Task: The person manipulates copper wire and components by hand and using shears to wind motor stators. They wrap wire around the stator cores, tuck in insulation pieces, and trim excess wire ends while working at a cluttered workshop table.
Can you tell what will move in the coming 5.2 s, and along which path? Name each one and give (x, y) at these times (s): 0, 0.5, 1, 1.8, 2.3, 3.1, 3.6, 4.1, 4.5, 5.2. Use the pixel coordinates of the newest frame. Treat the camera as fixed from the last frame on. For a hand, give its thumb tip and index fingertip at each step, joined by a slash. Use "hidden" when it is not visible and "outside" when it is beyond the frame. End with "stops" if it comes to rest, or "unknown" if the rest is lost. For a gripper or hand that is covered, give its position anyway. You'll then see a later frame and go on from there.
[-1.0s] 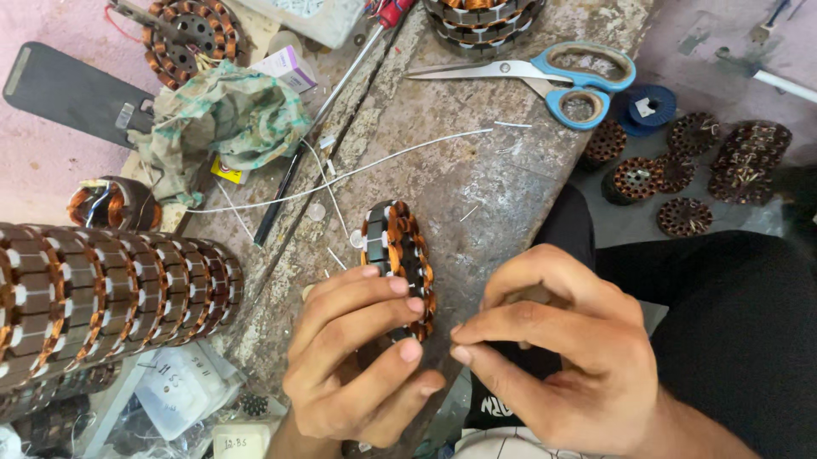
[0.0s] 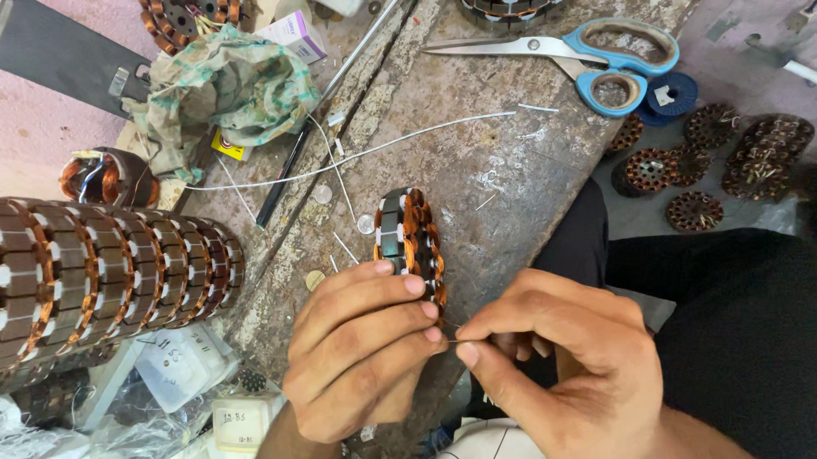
left hand: (449, 335)/(433, 328) (440, 344)/(427, 341) (421, 321)/(388, 330) (400, 314)/(372, 287) (376, 304)/(374, 268) (378, 302)/(375, 265) (380, 288)/(378, 264) (377, 290)/(371, 261) (379, 288)/(375, 260) (378, 290)/(380, 265)
right hand: (465, 347)/(470, 336) (474, 349)/(488, 333) (461, 287)/(468, 272) (452, 299)/(452, 277) (445, 289)/(445, 273) (447, 287)/(445, 270) (445, 300)/(446, 272) (449, 287)/(449, 272) (443, 287)/(447, 269) (445, 284)/(445, 266)

